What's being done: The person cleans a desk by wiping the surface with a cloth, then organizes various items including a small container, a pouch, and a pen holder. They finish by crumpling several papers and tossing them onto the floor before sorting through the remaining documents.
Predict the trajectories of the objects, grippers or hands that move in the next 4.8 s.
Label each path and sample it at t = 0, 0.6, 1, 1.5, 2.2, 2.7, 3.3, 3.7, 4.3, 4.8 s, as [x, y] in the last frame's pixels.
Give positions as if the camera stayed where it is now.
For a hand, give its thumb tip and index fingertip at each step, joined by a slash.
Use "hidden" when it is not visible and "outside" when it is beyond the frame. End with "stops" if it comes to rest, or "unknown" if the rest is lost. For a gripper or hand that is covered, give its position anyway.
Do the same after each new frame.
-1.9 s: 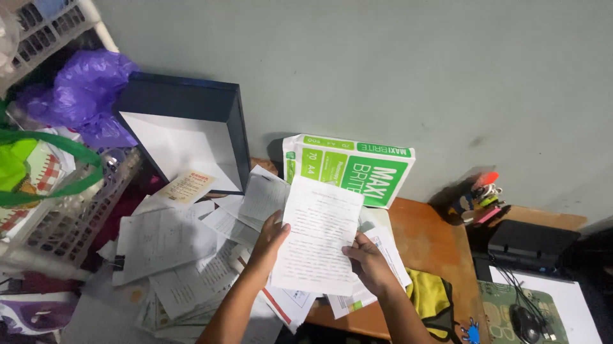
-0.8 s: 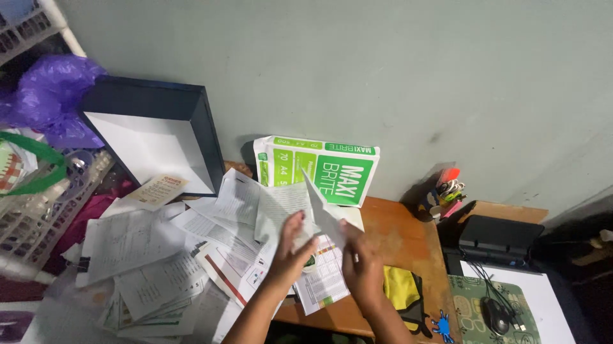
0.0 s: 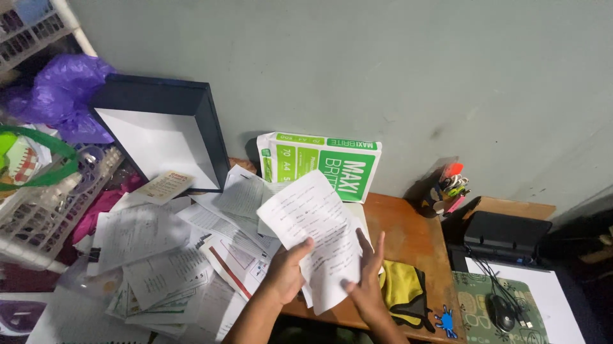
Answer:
handwritten paper sheet: [314, 239] [349, 256] [329, 251] [320, 251] [341, 249] [356, 239] [467, 317] outside outside outside
left hand: [309, 240]/[317, 224] [344, 282]/[328, 248] [313, 239]/[317, 216] [302, 247]/[314, 230] [327, 247]/[339, 236] [341, 256]/[339, 250] [407, 303]/[406, 299] outside outside [439, 341]/[438, 336]
right hand: [352, 276]/[385, 231] [358, 244]/[352, 236] [341, 259]/[337, 240] [330, 252]/[328, 231] [358, 226]/[347, 249] [372, 225]/[363, 228] [468, 306]/[454, 304] outside outside [488, 341]/[487, 335]

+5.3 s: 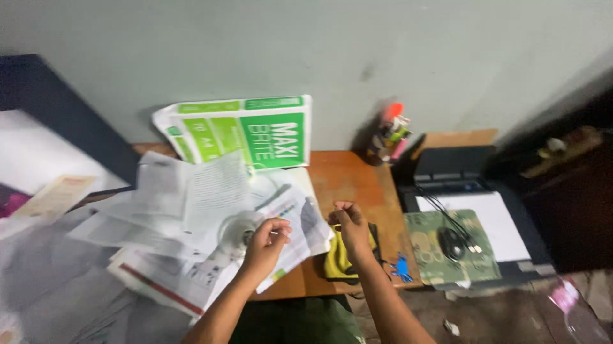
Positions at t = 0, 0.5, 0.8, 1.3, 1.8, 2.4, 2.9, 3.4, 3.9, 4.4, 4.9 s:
handwritten paper sheet: [216, 189] [216, 189] [224, 189] [209, 173] [235, 183] [264, 222] [283, 235] [246, 235] [252, 243] [251, 218] [238, 200]
left hand: [286, 232]/[288, 227] [204, 218]/[198, 208] [200, 213]/[196, 205] [197, 213]/[193, 204] [171, 210]/[183, 207] [221, 241]/[209, 197] [245, 249]/[232, 207] [219, 254]/[216, 211] [203, 231]/[235, 219] [206, 225]/[200, 201] [207, 220]/[206, 206]
right hand: [339, 209]/[337, 206] [255, 194]/[257, 184] [244, 195]/[257, 177] [227, 174]/[228, 170] [250, 183]/[250, 169] [274, 264]/[267, 258] unknown

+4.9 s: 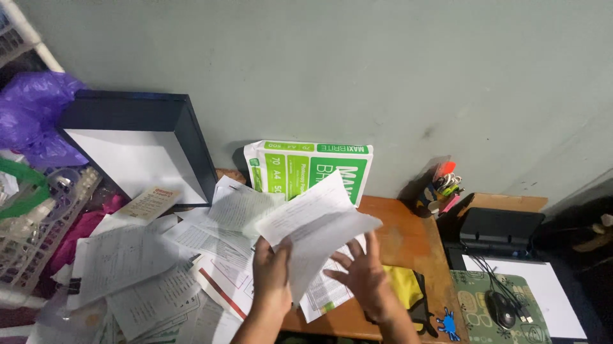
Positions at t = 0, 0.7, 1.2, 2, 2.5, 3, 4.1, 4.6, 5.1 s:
handwritten paper sheet: [314, 229] [342, 251] [328, 250] [349, 251] [382, 270] [489, 343] outside hidden hidden
paper stack with colorful table: [328, 287] [328, 287] [328, 287] [328, 287] [328, 287] [328, 287] [328, 287] [328, 287] [335, 262]
left hand: [290, 243]/[289, 231] [323, 271]/[313, 241] [338, 254]/[334, 248] [346, 250]/[342, 244] [370, 269]/[369, 265] [444, 319]/[440, 320] [445, 340]/[446, 336] [350, 289]/[350, 286] [297, 295]/[298, 259]
right hand: [385, 265]/[362, 226] [341, 253]/[341, 228] [344, 254]/[331, 243] [367, 237]/[346, 253] [400, 246]/[392, 271] [476, 339]/[488, 338] outside/[486, 342] [400, 282]/[399, 278] [336, 282]/[352, 284]

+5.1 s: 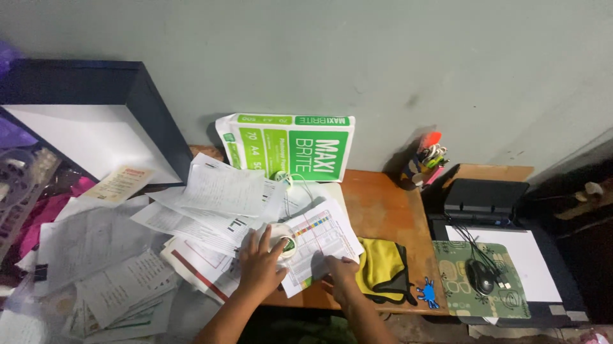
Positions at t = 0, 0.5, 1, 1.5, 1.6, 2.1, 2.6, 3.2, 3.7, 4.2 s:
paper stack with colorful table: [319, 243] [317, 230] [318, 224] [350, 227] [360, 230] [366, 238] [365, 233] stops
round white device with green label: [282, 242] [280, 238] [283, 237] [295, 232] [299, 234] [317, 236] [319, 234] [324, 229] stops
left hand: [287, 273]/[287, 238] [282, 265]/[280, 235] [285, 257]/[279, 236] [293, 245]/[293, 235] [299, 247]/[299, 237] [316, 254]/[316, 239] [313, 250]/[314, 233] [253, 234]/[246, 214] [240, 236]/[231, 218] [244, 235]/[231, 216]
right hand: [326, 258]/[343, 258] [334, 242]/[349, 233] [318, 243]/[328, 228] [366, 237]/[365, 227] [377, 241]/[374, 230] [384, 246]/[392, 237] [362, 225]/[371, 210] [291, 221]/[291, 209] [252, 229]/[252, 219] [254, 234]/[251, 219]

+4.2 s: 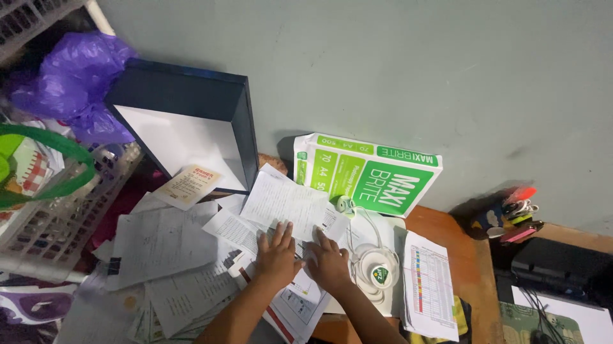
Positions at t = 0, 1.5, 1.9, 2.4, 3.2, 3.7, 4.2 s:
pair of handwritten paper sheets: [284, 204] [356, 233] [357, 267] [360, 263] [363, 255] [340, 244] [347, 252]
left hand: [302, 264]/[290, 239] [351, 264]/[327, 229] [357, 302]/[360, 305] [338, 290]/[337, 295] [338, 250]/[337, 246] [286, 233]/[288, 234] [309, 239]/[314, 242]
right hand: [311, 263]/[309, 246] [366, 244]/[365, 227] [449, 244]/[385, 222] [418, 246]/[384, 238] [394, 251]/[387, 244] [418, 240]/[395, 239] [407, 242]/[383, 242]

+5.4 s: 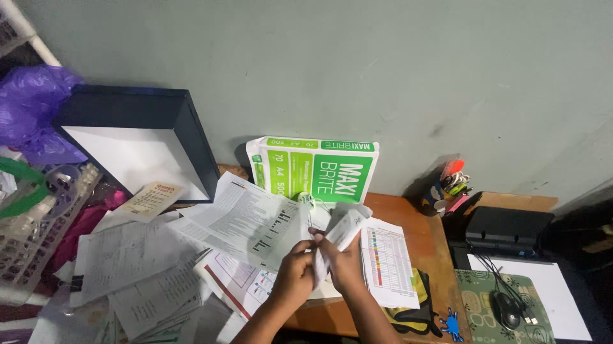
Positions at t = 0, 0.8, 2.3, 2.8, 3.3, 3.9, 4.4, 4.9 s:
pair of handwritten paper sheets: [337, 234] [322, 235] [334, 241] [322, 231] [338, 234] [372, 260] [481, 315] outside
left hand: [314, 263]/[322, 255] [310, 229]/[312, 217] [334, 257]/[319, 224] [320, 238]/[318, 213] [335, 256]/[330, 224] [375, 272]/[377, 256] outside/[490, 326] outside
right hand: [319, 240]/[345, 213] [330, 237]/[316, 232] [354, 208]/[344, 232] [328, 228]/[314, 217] [350, 209]/[331, 220] [382, 228]/[372, 244] [502, 299]/[467, 305] outside

